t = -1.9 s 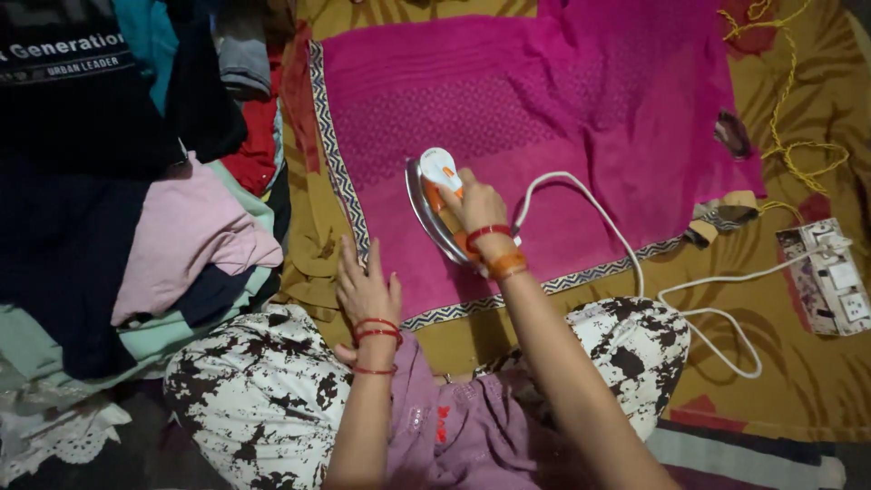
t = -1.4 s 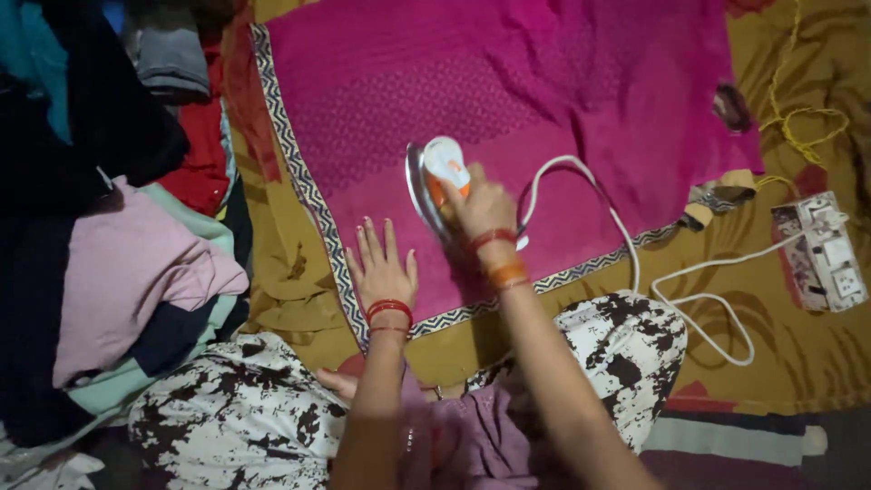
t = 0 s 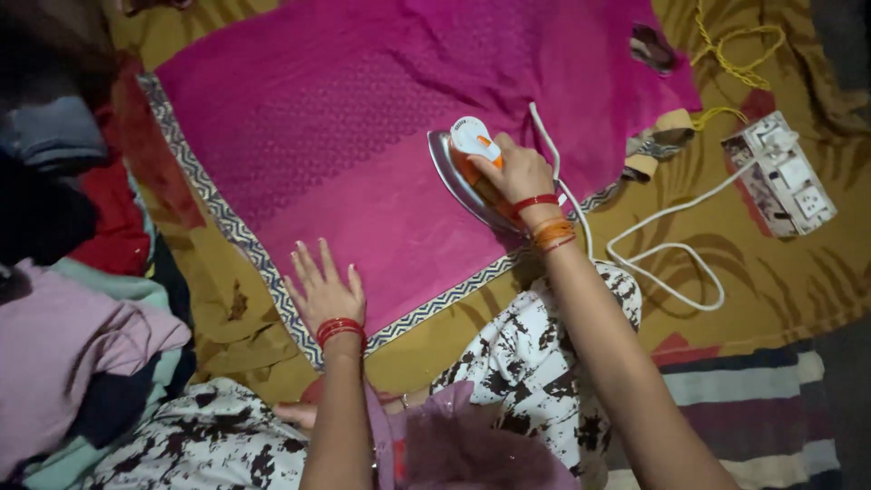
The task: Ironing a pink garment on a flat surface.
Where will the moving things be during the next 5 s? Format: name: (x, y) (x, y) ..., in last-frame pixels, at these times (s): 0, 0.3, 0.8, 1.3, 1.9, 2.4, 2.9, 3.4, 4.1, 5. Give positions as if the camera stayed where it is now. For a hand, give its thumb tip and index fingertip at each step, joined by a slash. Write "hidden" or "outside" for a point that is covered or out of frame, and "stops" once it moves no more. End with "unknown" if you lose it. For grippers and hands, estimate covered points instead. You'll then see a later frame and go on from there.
orange and white electric iron: (483, 180) (492, 150) (499, 167) (530, 208) (543, 204) (544, 227) (528, 231) (515, 247) (492, 258) (472, 268)
left hand: (351, 267)/(317, 238) (351, 266)/(317, 238) (349, 265)/(315, 238) (350, 276)/(324, 245) (392, 296)/(374, 261) (392, 296)/(371, 260) (411, 310)/(373, 256) (408, 315)/(375, 256) stops
right hand: (470, 159)/(497, 150) (482, 126)/(509, 122) (492, 150)/(509, 139) (527, 197)/(542, 185) (554, 193)/(549, 169) (549, 240)/(540, 225) (536, 237)/(526, 224) (520, 258)/(507, 247) (497, 269)/(486, 256) (475, 282)/(466, 268)

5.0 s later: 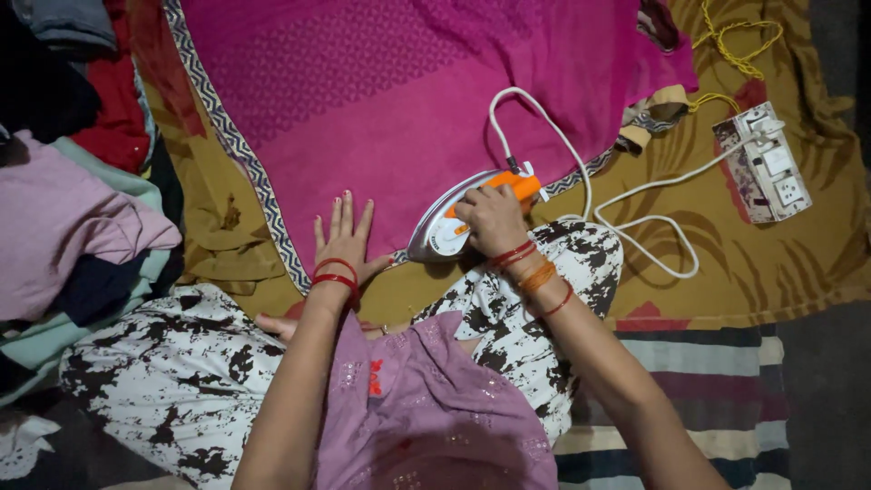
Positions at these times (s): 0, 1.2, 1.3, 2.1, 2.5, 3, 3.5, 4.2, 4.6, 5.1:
orange and white electric iron: (467, 215) (440, 223) (437, 223) (411, 234) (403, 237) (398, 237) (402, 235) (418, 202) (410, 168) (375, 121)
left hand: (392, 262)/(368, 198) (351, 286)/(339, 207) (348, 288)/(340, 208) (337, 293)/(342, 209) (334, 295)/(342, 208) (338, 294)/(344, 208) (335, 292)/(345, 206) (331, 226)/(337, 190) (348, 189)/(325, 156) (350, 187)/(323, 153)
right hand: (468, 230)/(461, 214) (440, 237)/(433, 223) (437, 237)/(431, 224) (414, 248)/(408, 238) (403, 249)/(398, 240) (398, 246)/(392, 239) (401, 250)/(394, 241) (413, 218)/(421, 187) (402, 160)/(427, 149) (368, 100)/(381, 83)

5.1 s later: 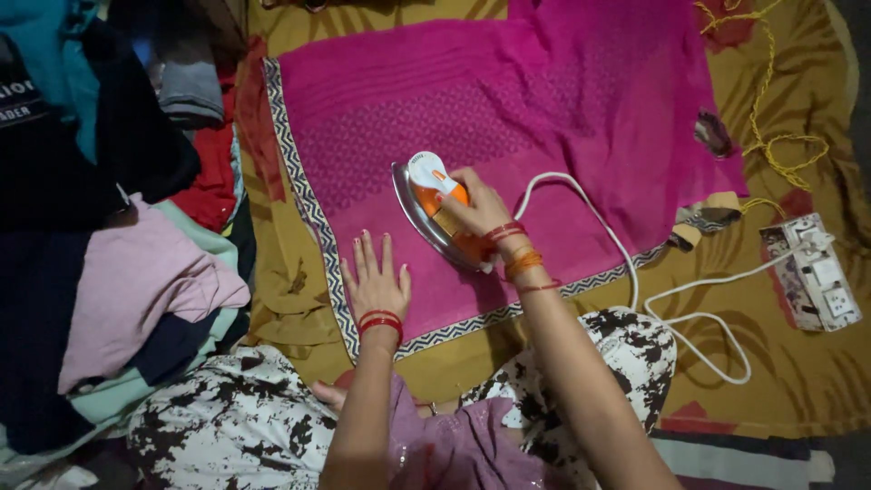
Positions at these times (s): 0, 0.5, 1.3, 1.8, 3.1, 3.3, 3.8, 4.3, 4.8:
orange and white electric iron: (441, 214) (433, 223) (450, 202) (480, 174) (542, 171) (535, 189) (517, 236) (550, 230) (601, 220)
left hand: (404, 267)/(383, 233) (398, 249)/(373, 218) (398, 248)/(375, 215) (400, 248)/(377, 216) (401, 250)/(379, 217) (402, 249)/(379, 216) (398, 253)/(383, 218) (398, 257)/(384, 221) (450, 250)/(445, 212)
right hand: (439, 196)/(449, 179) (434, 214)/(451, 202) (449, 187)/(470, 181) (487, 155)/(508, 154) (555, 158)/(573, 151) (552, 184)/(566, 172) (531, 233)/(539, 221) (577, 217)/(575, 209) (661, 239)/(669, 235)

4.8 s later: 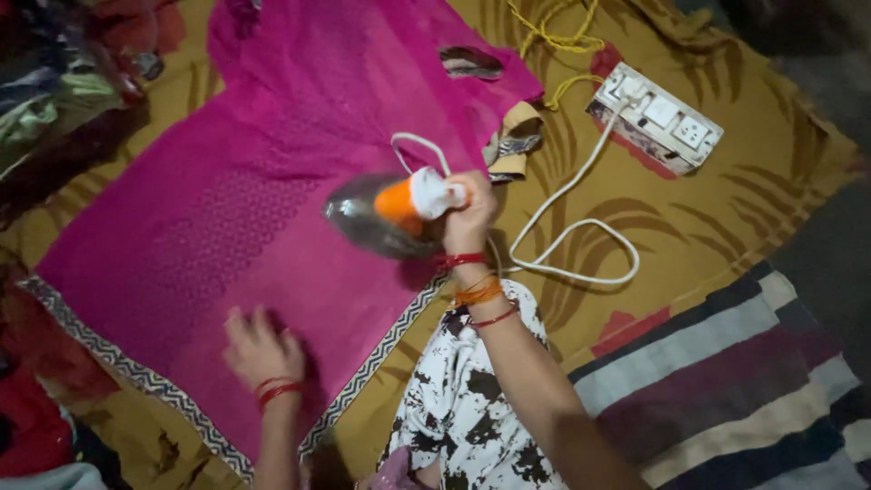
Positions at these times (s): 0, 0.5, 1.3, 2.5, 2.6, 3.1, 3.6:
orange and white electric iron: (397, 211) (735, 151) (614, 206) (614, 153) stops
pink garment with zigzag trim: (293, 204) (293, 204) (293, 204) (293, 204) (293, 204) (310, 203) (314, 197)
left hand: (287, 333)/(255, 307) (576, 246)/(559, 206) (477, 239)/(463, 203) (360, 384)/(347, 354) (357, 385)/(345, 358) (339, 385)/(330, 371) (291, 405)/(292, 393)
right hand: (443, 199)/(441, 193) (744, 155)/(773, 138) (632, 204)/(651, 196) (375, 307)/(370, 304) (388, 333)/(380, 330) (371, 322)/(367, 316) (412, 264)/(407, 257)

